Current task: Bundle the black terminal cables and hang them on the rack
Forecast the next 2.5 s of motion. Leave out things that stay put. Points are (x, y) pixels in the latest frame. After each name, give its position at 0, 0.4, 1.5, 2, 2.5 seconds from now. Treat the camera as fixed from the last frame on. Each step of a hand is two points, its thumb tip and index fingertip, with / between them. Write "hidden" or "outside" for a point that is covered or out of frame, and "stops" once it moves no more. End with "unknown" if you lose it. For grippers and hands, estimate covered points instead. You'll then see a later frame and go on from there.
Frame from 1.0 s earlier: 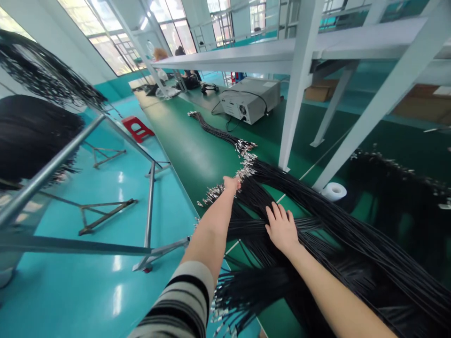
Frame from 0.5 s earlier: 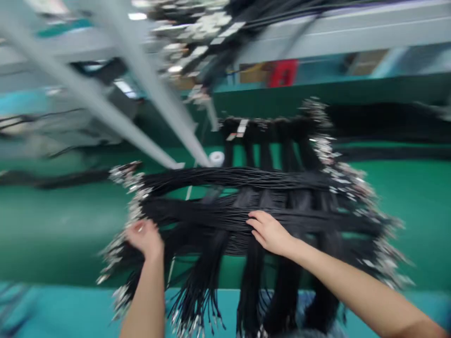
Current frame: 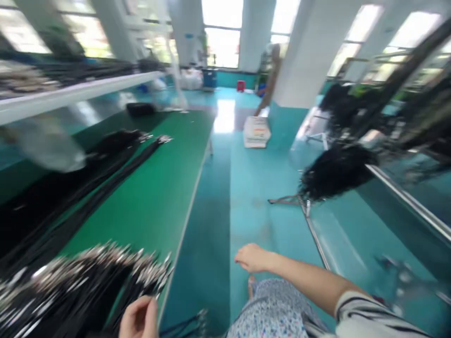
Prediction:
few loose black terminal cables: hidden hidden (357, 158) (345, 193) (340, 187)
left hand: (156, 303)/(149, 301) (267, 221)/(266, 223) (318, 162)/(322, 170) (321, 177)/(322, 176) (307, 160)/(308, 161)
right hand: (242, 261)/(236, 262) (321, 220)/(313, 220) (362, 158)/(359, 158) unknown

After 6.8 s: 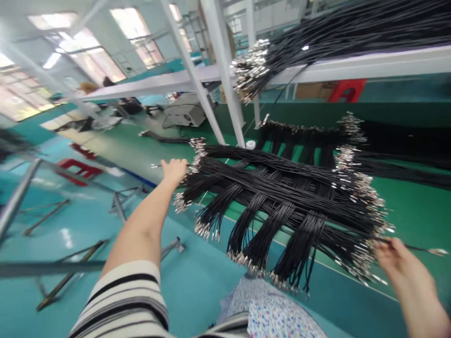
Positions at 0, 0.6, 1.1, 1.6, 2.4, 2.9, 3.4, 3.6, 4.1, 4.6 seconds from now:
few loose black terminal cables: (278, 201) (257, 181) hidden hidden hidden hidden hidden hidden hidden hidden
left hand: (185, 166)/(184, 167) (212, 163)/(209, 164) unknown
right hand: (391, 234)/(387, 237) (353, 212)/(350, 216) (352, 219)/(346, 225) outside unknown

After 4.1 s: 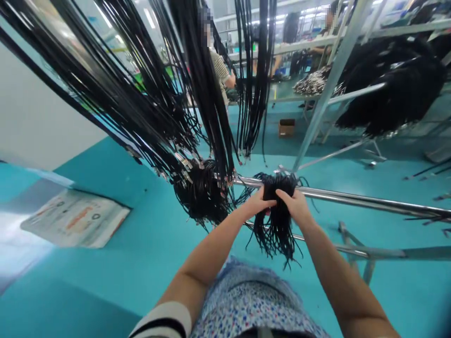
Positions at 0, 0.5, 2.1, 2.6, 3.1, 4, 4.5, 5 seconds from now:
large bundle of black terminal cables: (278, 207) (278, 199) (295, 191) stops
small bundle of black terminal cables: hidden hidden (199, 181) (199, 179) (219, 187) (269, 208) (269, 206) (273, 214)
left hand: (277, 201)/(274, 189) (278, 213)/(278, 203) (213, 203)/(206, 192) (208, 197)/(206, 187) (222, 192)/(219, 180) (212, 203)/(210, 205) (222, 216)/(227, 215) (201, 210)/(199, 214)
right hand: (279, 189)/(279, 192) (279, 208)/(280, 201) (241, 206)/(245, 195) (198, 180)/(202, 179) unknown

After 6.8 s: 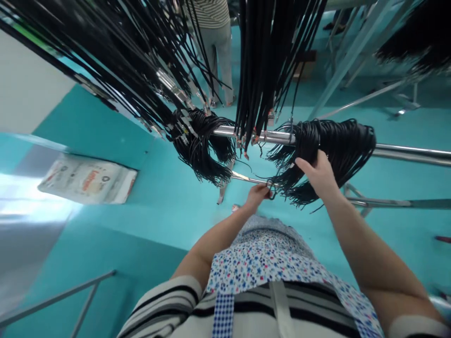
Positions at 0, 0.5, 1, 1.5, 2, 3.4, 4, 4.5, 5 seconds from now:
large bundle of black terminal cables: (342, 150) (342, 150) (342, 150) (342, 150) (342, 150) (356, 144) (421, 165) (400, 164) (401, 164)
single black cable: (270, 190) (249, 205) (247, 224) (253, 217) (277, 216) hidden hidden hidden hidden
left hand: (271, 188)/(269, 191) (248, 214)/(246, 206) (245, 233)/(244, 212) (253, 223)/(256, 218) (260, 221)/(260, 199) (300, 125)/(300, 124) (302, 143)/(287, 141) (329, 175)/(323, 168) (296, 166)/(291, 158)
right hand: (299, 161)/(303, 153) (251, 229)/(247, 227) (245, 239)/(249, 246) (234, 256)/(239, 264) (284, 233)/(282, 236) (355, 175)/(346, 167) (400, 164)/(387, 168) (364, 172)/(376, 160) (401, 186)/(399, 177)

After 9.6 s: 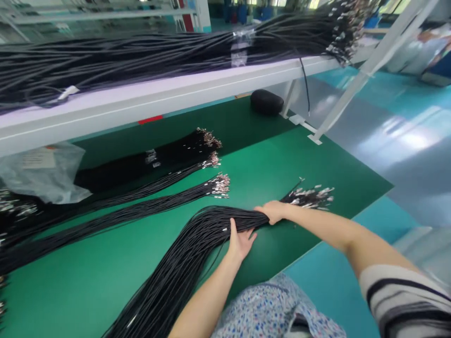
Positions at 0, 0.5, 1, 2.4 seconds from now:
large bundle of black terminal cables: (211, 227) (213, 225) (213, 225) (185, 238)
left hand: (232, 220)/(247, 220) (238, 252)/(237, 255) outside outside

